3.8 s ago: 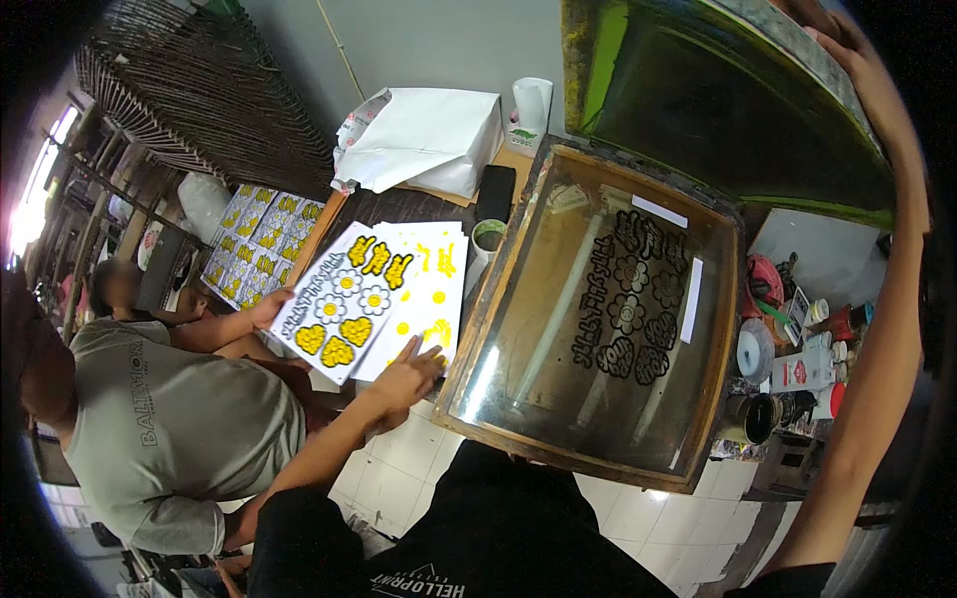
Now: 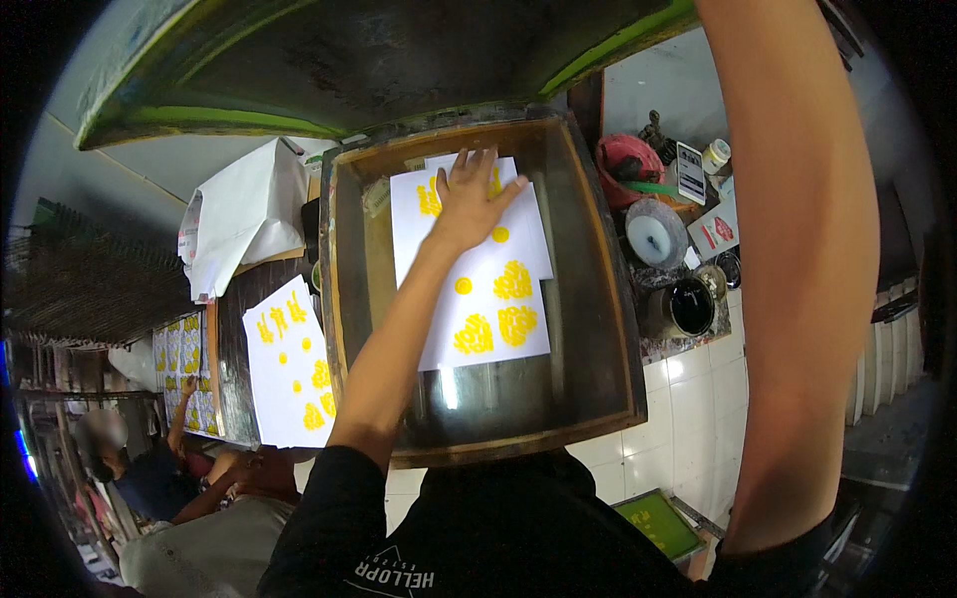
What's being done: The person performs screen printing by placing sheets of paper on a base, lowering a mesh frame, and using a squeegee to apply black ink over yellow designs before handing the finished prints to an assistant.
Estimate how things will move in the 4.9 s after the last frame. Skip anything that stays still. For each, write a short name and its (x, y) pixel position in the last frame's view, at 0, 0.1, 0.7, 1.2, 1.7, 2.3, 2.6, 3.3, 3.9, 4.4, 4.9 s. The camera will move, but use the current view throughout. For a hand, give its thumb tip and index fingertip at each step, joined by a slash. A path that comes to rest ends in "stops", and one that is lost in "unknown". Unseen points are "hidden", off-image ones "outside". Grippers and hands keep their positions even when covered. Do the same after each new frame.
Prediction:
hinged mesh screen frame: hidden (390, 61) (469, 266) (469, 273) (469, 273) (469, 273) (461, 268) (384, 45) (427, 19) (443, 11) (454, 9)
wooden squeegee: hidden hidden (479, 362) (463, 276) (446, 136) (462, 224) (479, 374) hidden hidden outside hidden
paper sheet with yellow designs: (471, 262) (468, 266) (468, 266) (468, 266) (468, 266) (468, 266) (468, 266) (468, 266) (277, 395) (267, 407) (267, 407)
paper sheet with yellow designs: (292, 363) (292, 363) (292, 363) (292, 363) (292, 363) (292, 363) (292, 363) (292, 363) (292, 363) (294, 349) (320, 366)
left hand: (520, 183)/(495, 149) (463, 183)/(456, 147) (428, 432)/(443, 426) (428, 444)/(451, 443) (435, 463)/(455, 459) (423, 445)/(444, 448) (410, 442)/(435, 434) (406, 354)/(347, 315) (238, 442)/(229, 430) (353, 436)/(348, 406) (396, 437)/(393, 410)

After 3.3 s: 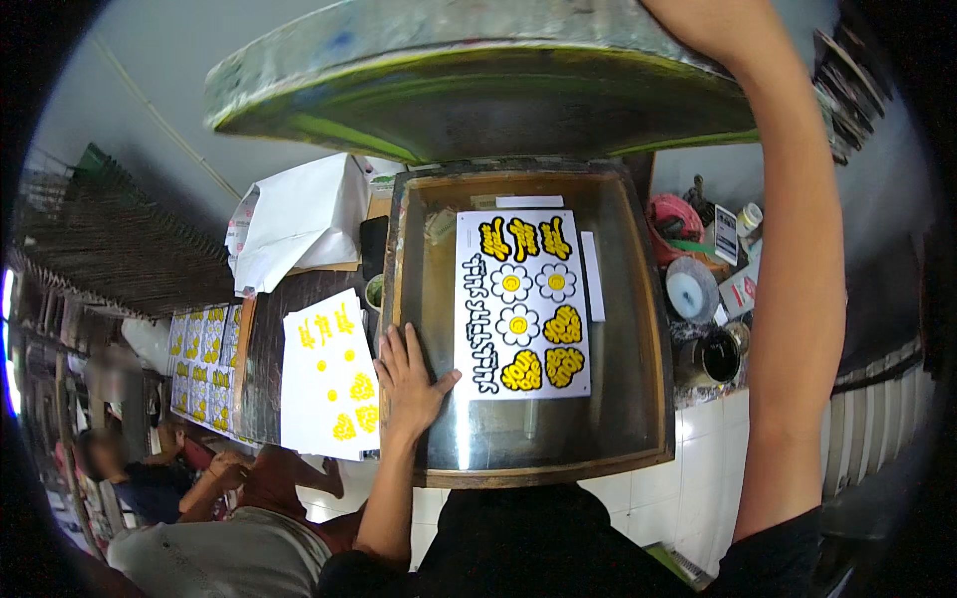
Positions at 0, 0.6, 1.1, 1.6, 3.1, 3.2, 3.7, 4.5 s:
hinged mesh screen frame: (493, 87) (525, 68) (534, 62) (544, 63) (511, 227) (505, 323) (523, 305) (527, 305)
wooden squeegee: hidden hidden outside outside (547, 129) (547, 267) (531, 398) (516, 177)
paper sheet with yellow designs: (520, 303) (312, 399) (295, 410) (295, 410) hidden hidden hidden hidden
paper sheet with yellow designs: (329, 374) (329, 374) (338, 358) (373, 375) (555, 345) stops
left hand: (455, 377)/(402, 332) (262, 438)/(254, 424) (380, 452)/(380, 422) (437, 455)/(438, 428) (418, 347)/(453, 309) (444, 437)/(474, 442) (464, 455)/(484, 448) (466, 474)/(490, 476)
right hand: outside outside outside outside (588, 142)/(599, 104) (570, 302)/(593, 256) (535, 415)/(536, 383) (519, 190)/(521, 164)

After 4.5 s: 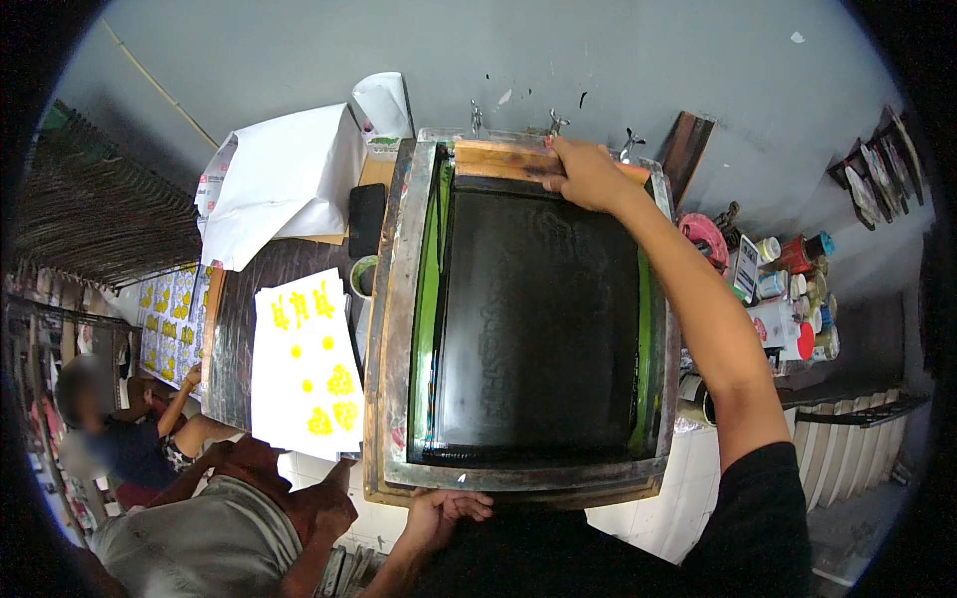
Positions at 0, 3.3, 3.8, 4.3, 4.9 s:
hinged mesh screen frame: (538, 314) hidden hidden (544, 70) (535, 315)
wooden squeegee: (549, 164) hidden hidden hidden (540, 420)
paper sheet with yellow designs: (307, 363) (408, 399) (530, 319) (549, 328) (549, 328)
left hand: (455, 491)/(479, 494) (450, 376)/(428, 329) (595, 281)/(584, 236) (627, 244)/(606, 198) (458, 472)/(477, 462)

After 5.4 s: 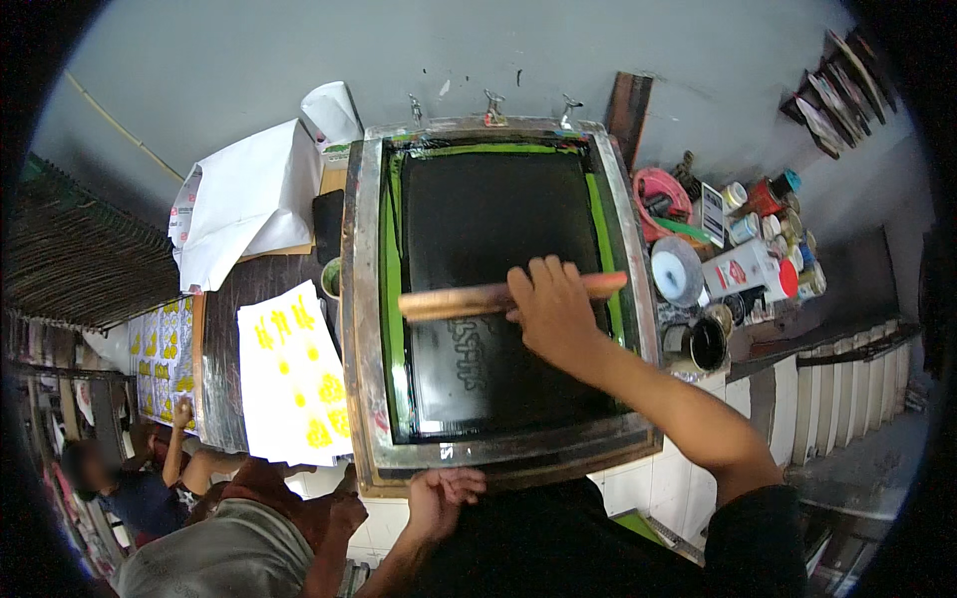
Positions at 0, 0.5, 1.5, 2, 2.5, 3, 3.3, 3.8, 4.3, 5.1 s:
hinged mesh screen frame: (501, 292) (501, 292) (528, 290) (574, 110) (546, 77) (526, 55) (497, 21) (509, 36) (493, 12) (522, 300)
wooden squeegee: (511, 296) (492, 145) (546, 418) outside outside outside hidden hidden hidden (598, 184)
paper sheet with yellow designs: (514, 294) (514, 294) (514, 294) (514, 294) (386, 382) (248, 432) (248, 432) (248, 432) hidden hidden
paper sheet with yellow designs: (295, 374) (295, 374) (295, 374) (295, 374) (295, 374) (307, 359) (299, 375) (422, 386) (494, 295) (558, 410)
left hand: (441, 468)/(470, 470) (446, 479)/(465, 491) (419, 481)/(460, 460) (432, 356)/(375, 310) (298, 437)/(302, 438) (335, 436)/(330, 397) (316, 426)/(320, 409) (475, 433)/(464, 399) (552, 254)/(534, 209) (435, 440)/(464, 392)
right hand: (518, 310)/(517, 281) (494, 161)/(495, 133) (555, 419)/(570, 396) outside unknown

